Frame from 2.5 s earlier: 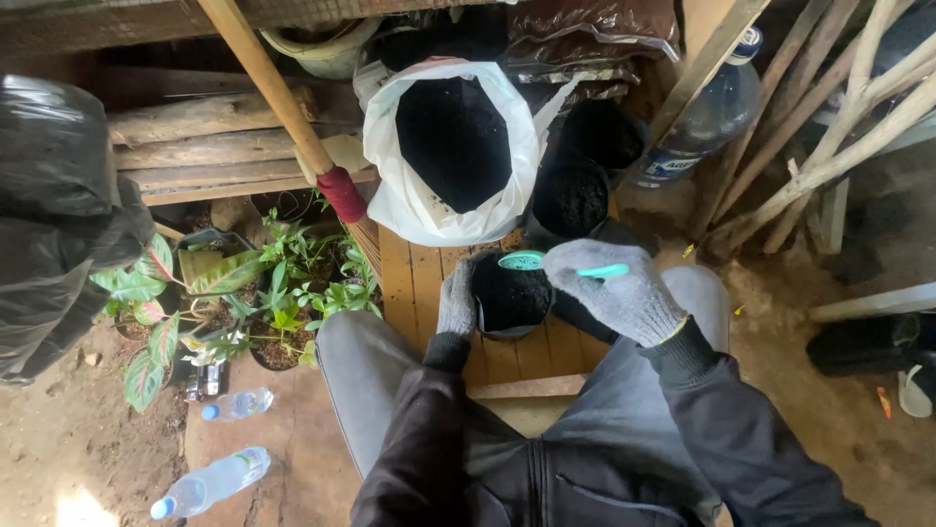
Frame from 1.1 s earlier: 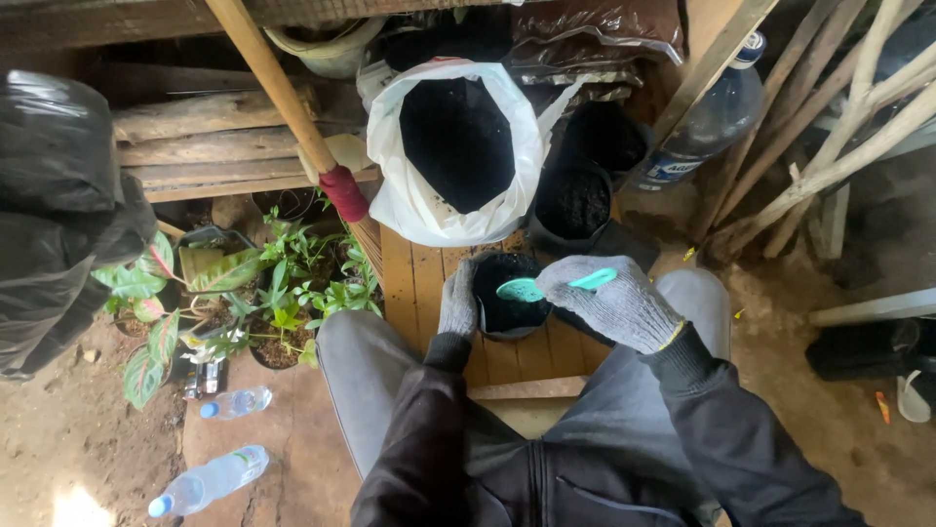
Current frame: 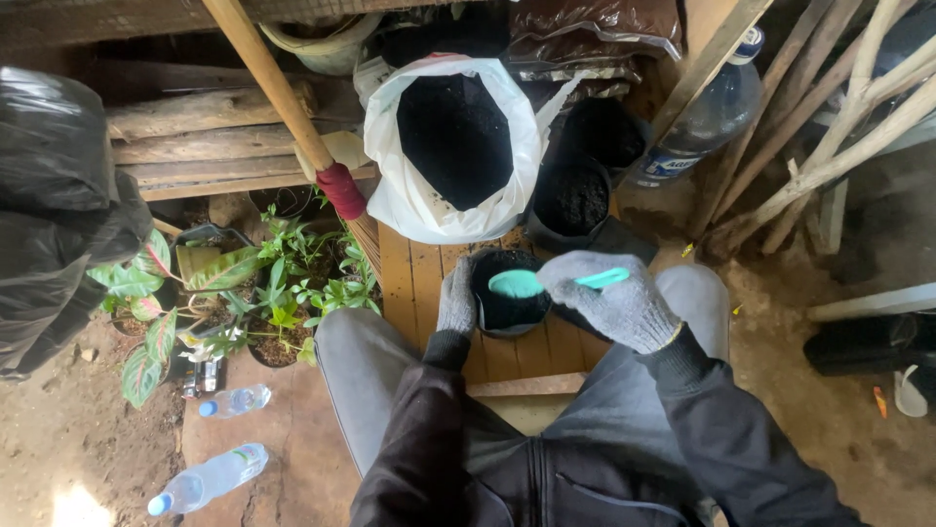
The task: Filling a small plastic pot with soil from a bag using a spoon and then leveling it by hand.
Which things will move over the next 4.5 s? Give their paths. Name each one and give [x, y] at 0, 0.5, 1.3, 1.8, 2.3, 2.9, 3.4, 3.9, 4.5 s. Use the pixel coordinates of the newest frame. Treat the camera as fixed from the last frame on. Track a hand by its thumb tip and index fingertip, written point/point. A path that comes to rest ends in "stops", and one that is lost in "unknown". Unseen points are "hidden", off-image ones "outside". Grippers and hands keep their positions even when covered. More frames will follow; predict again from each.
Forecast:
right hand: [535, 279]/[536, 286] [524, 281]/[528, 263] [512, 303]/[519, 288] [537, 293]/[541, 259] [538, 300]/[540, 311] [530, 282]/[528, 261] [533, 296]/[531, 274] [543, 299]/[541, 293] [527, 297]/[531, 283]

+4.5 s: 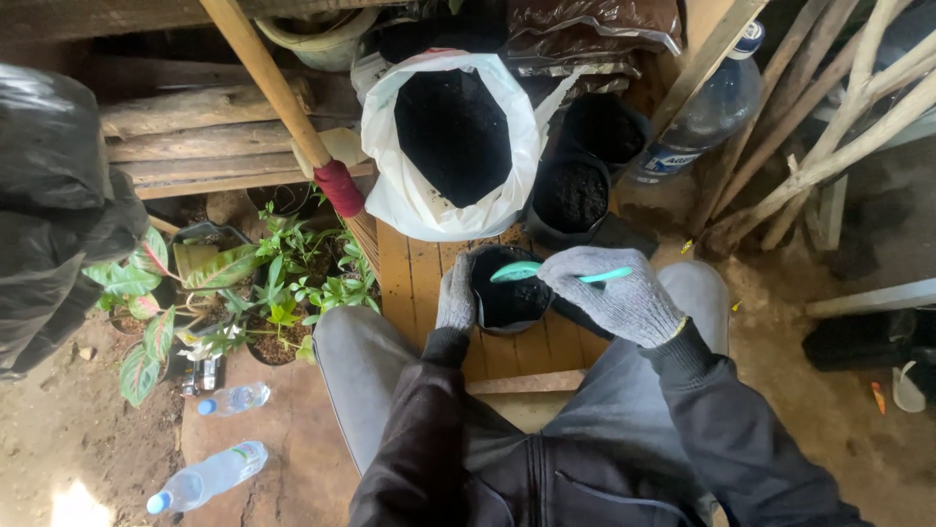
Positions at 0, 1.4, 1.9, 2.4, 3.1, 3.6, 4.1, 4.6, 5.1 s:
teal plastic spoon: [553, 272] [574, 226] [550, 164] [513, 139] [521, 154] [518, 170] [519, 177] stops
left hand: [471, 244]/[490, 245] [440, 235]/[456, 244] [423, 197]/[434, 190] [446, 189]/[373, 167] [442, 195]/[382, 169] [439, 196]/[386, 170] [443, 198]/[388, 165] [439, 197]/[386, 170] [439, 202]/[390, 176]
right hand: [525, 292]/[529, 278] [564, 222]/[557, 222] [552, 151]/[542, 150] [504, 149]/[499, 141] [511, 161]/[511, 155] [502, 160]/[509, 157] [504, 160]/[518, 163] [539, 157]/[541, 159] [542, 158]/[548, 160]

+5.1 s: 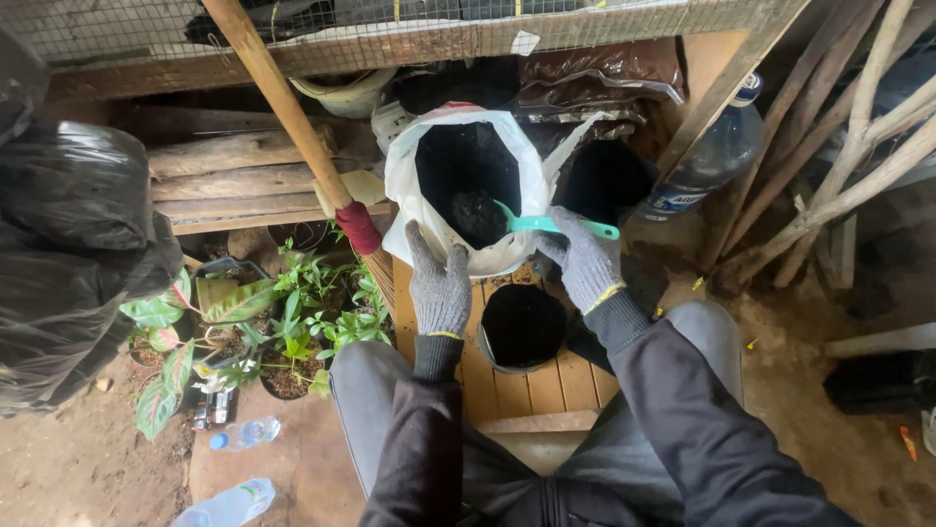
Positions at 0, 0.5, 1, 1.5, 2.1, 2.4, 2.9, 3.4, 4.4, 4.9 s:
teal plastic spoon: [534, 224] [535, 222] [551, 223] [571, 243] [586, 280] [590, 291] [584, 297] [581, 299] [573, 298] [565, 320]
left hand: [457, 246]/[410, 220] [457, 248]/[411, 225] [432, 262]/[439, 261] [462, 278]/[477, 277] [485, 283]/[499, 281] [488, 287]/[507, 281] stops
right hand: [554, 203]/[559, 204] [556, 203]/[557, 203] [573, 201]/[572, 202] [595, 221]/[595, 227] [606, 257]/[609, 265] [601, 265]/[605, 273] [567, 281]/[572, 278] [576, 281]/[573, 287] [559, 309]/[560, 294] [539, 327]/[545, 299]

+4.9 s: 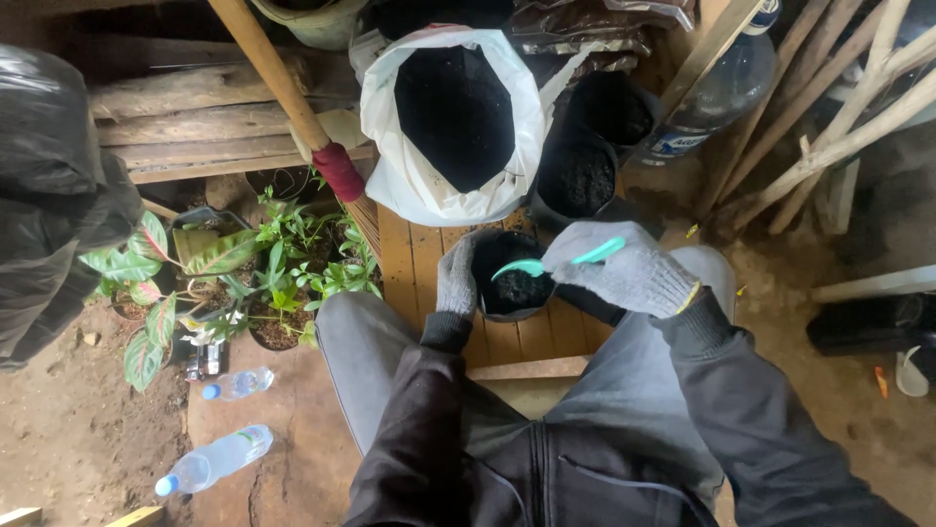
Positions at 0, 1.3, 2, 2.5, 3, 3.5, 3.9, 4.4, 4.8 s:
teal plastic spoon: [556, 263] [557, 240] [547, 246] [546, 258] [553, 265] [558, 248] [556, 245] [553, 235] [553, 249]
right hand: [529, 271]/[536, 242] [529, 270]/[529, 243] [525, 277]/[527, 255] [531, 277]/[529, 262] [532, 273]/[535, 262] [521, 270]/[528, 255] [511, 269]/[522, 251] [526, 250]/[535, 238] [521, 243]/[544, 251]

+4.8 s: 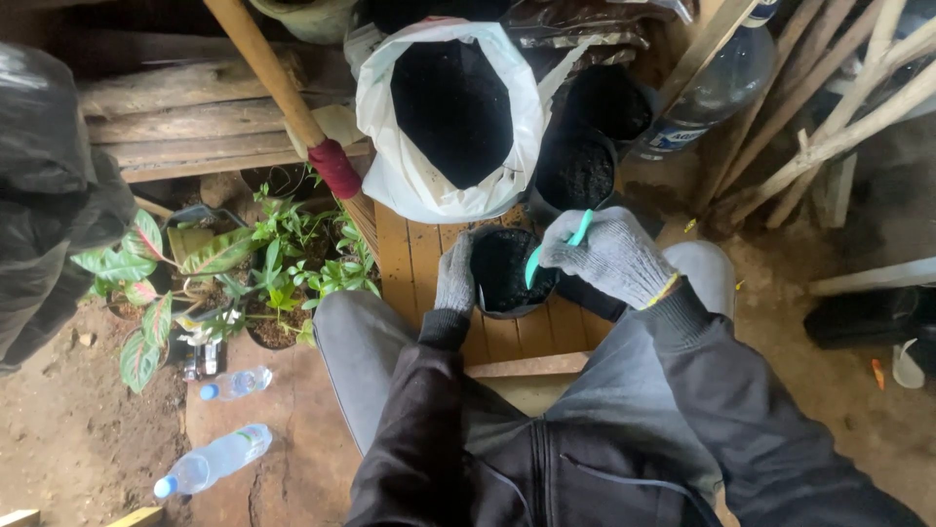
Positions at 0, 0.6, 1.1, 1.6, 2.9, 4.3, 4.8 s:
teal plastic spoon: [553, 246] [551, 254] [541, 267] [526, 277] [553, 259] [554, 258] [554, 245]
right hand: [521, 241]/[544, 249] [519, 282]/[532, 263] [526, 274]/[523, 268] [499, 279]/[501, 263] [524, 279]/[524, 265] [526, 266]/[530, 247] [522, 269]/[525, 248]

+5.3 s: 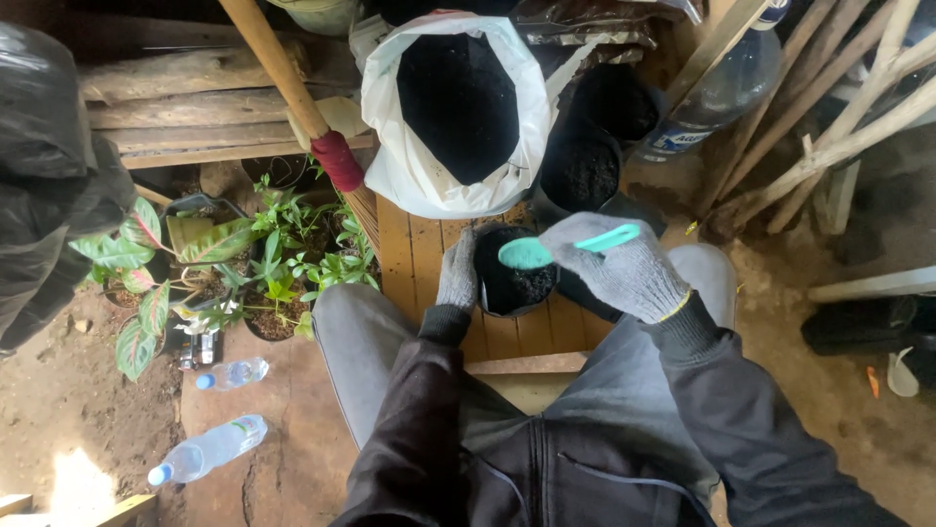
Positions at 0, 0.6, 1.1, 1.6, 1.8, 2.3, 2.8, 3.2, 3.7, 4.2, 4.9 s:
teal plastic spoon: [565, 249] [558, 249] [547, 257] [587, 224] [574, 233] [565, 245] [566, 248] [562, 248] [551, 280] stops
left hand: [479, 219]/[499, 224] [481, 218]/[500, 223] [478, 222]/[505, 221] [475, 222]/[500, 221] [479, 221]/[504, 222] [479, 221]/[507, 217] [479, 220]/[505, 216] [476, 221]/[502, 220] [483, 219]/[505, 219] [497, 261]/[486, 248] [474, 262]/[475, 259]
right hand: [531, 271]/[531, 249] [529, 271]/[529, 248] [536, 265]/[531, 250] [554, 256]/[549, 237] [553, 264]/[546, 245] [571, 296]/[551, 252] [556, 238]/[549, 245] [554, 265]/[562, 239] [569, 254]/[573, 270] [538, 267]/[565, 280] [550, 262]/[559, 261]

